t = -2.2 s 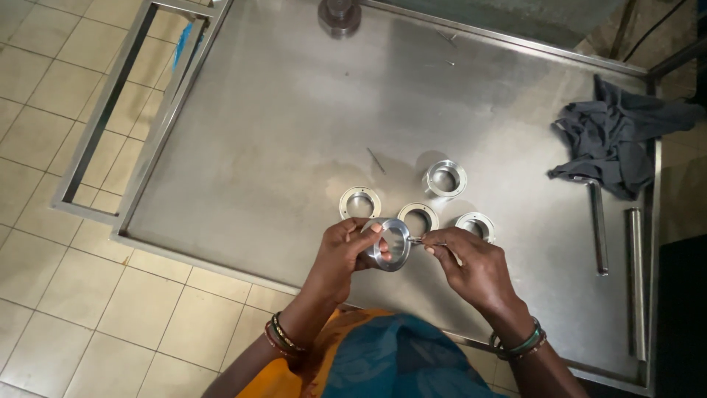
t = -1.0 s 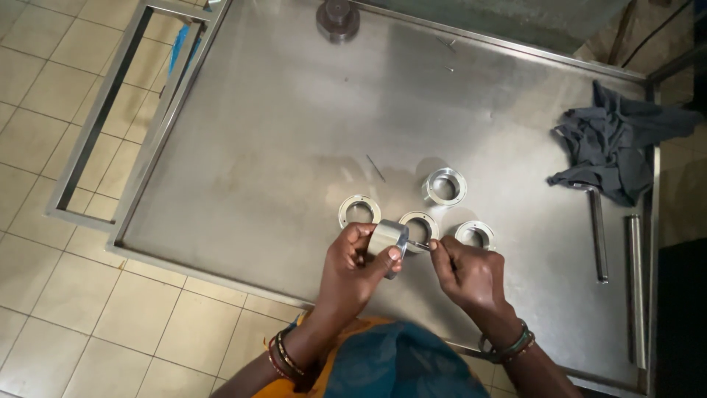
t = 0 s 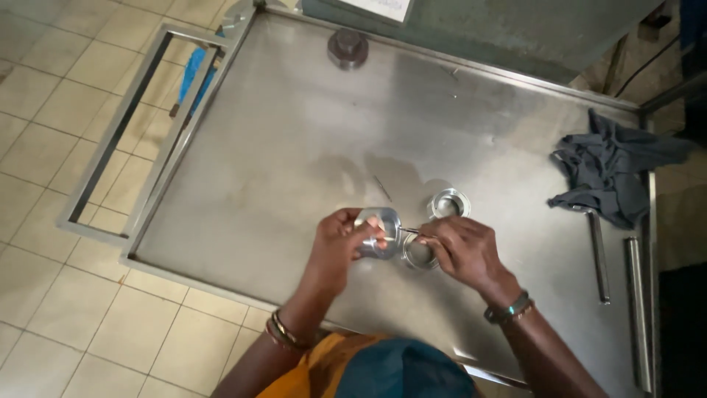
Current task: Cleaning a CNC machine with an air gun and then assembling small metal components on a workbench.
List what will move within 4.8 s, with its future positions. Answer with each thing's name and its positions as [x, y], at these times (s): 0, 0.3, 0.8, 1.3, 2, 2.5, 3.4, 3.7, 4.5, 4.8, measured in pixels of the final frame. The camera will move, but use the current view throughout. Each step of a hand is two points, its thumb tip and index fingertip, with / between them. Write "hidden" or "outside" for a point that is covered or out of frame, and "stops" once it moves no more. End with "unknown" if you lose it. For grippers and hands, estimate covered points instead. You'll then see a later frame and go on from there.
machined metal ring: [378, 232] [351, 201] [347, 194] [347, 199] [351, 196] stops
short shiny drill bit: [412, 231] [403, 178] [395, 151] stops
thin dark metal pin: [382, 188] [382, 188] [382, 188] [379, 190] [374, 193] hidden hidden hidden [383, 214] [381, 212]
left hand: [376, 221]/[374, 211] [338, 184]/[344, 189] [340, 184]/[343, 177] [338, 187]/[337, 178] [355, 223]/[339, 176] [355, 220]/[338, 176] stops
right hand: [426, 235]/[426, 233] [414, 176]/[413, 174] [400, 158]/[403, 153] [386, 187]/[391, 184] [379, 186]/[377, 186] [366, 189]/[374, 188] [351, 189]/[355, 185] [350, 176]/[355, 174] [384, 210]/[389, 208] [382, 207]/[387, 203]

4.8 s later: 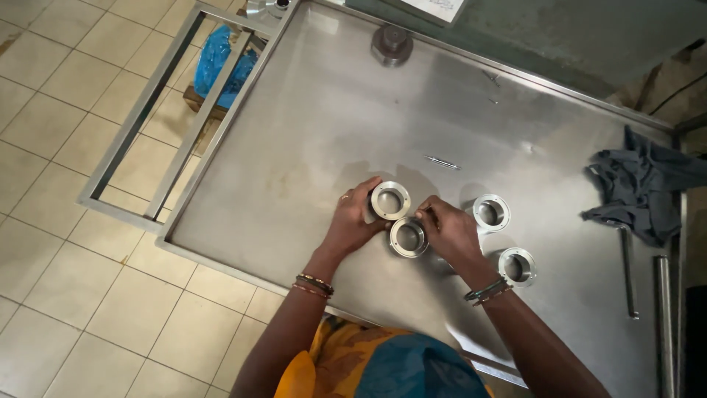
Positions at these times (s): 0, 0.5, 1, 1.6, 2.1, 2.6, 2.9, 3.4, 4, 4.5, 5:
thin dark metal pin: [415, 218] [409, 225] [424, 239] [413, 242] [397, 240] [445, 255] [474, 264] [464, 268] [447, 253] [464, 241] [469, 237]
right hand: [417, 213]/[422, 210] [412, 222]/[418, 221] [427, 240]/[431, 237] [416, 236]/[421, 233] [401, 238]/[407, 232] [459, 243]/[465, 241] [479, 264]/[484, 260] [477, 267]/[479, 263] [452, 251]/[457, 247] [465, 241]/[471, 237] [472, 235]/[478, 230]

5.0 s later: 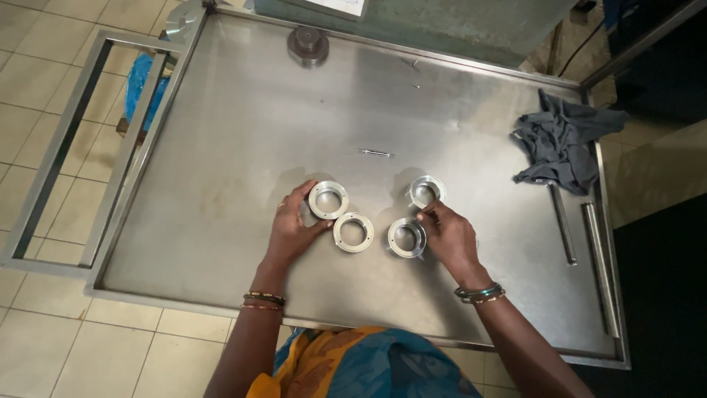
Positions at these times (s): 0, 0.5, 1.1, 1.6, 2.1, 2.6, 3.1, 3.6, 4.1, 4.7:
thin dark metal pin: [418, 219] [433, 232] [452, 249] [445, 252] [475, 245] [470, 234] [465, 224] [464, 217] [446, 203] [441, 204]
right hand: [420, 216]/[425, 211] [454, 222]/[457, 220] [460, 245]/[463, 243] [455, 251]/[459, 249] [484, 242]/[486, 242] [483, 233]/[488, 233] [469, 219]/[472, 220] [468, 210]/[472, 210] [456, 197]/[455, 197] [453, 200]/[454, 196]

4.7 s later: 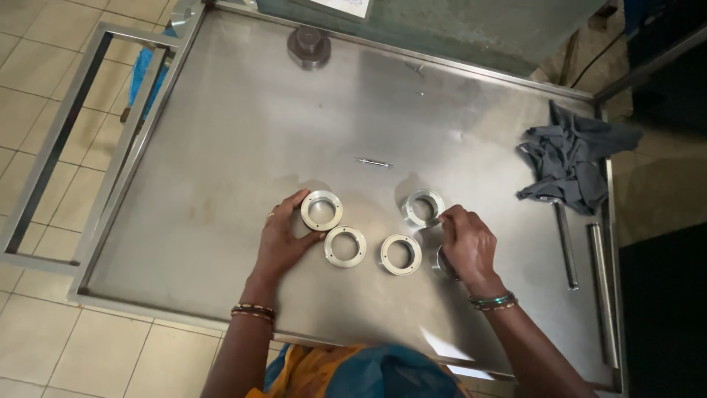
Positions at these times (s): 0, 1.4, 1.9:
thin dark metal pin: [434, 221] [435, 190] hidden
right hand: [446, 218]/[447, 214] [440, 183]/[441, 184] [436, 174]/[437, 175]

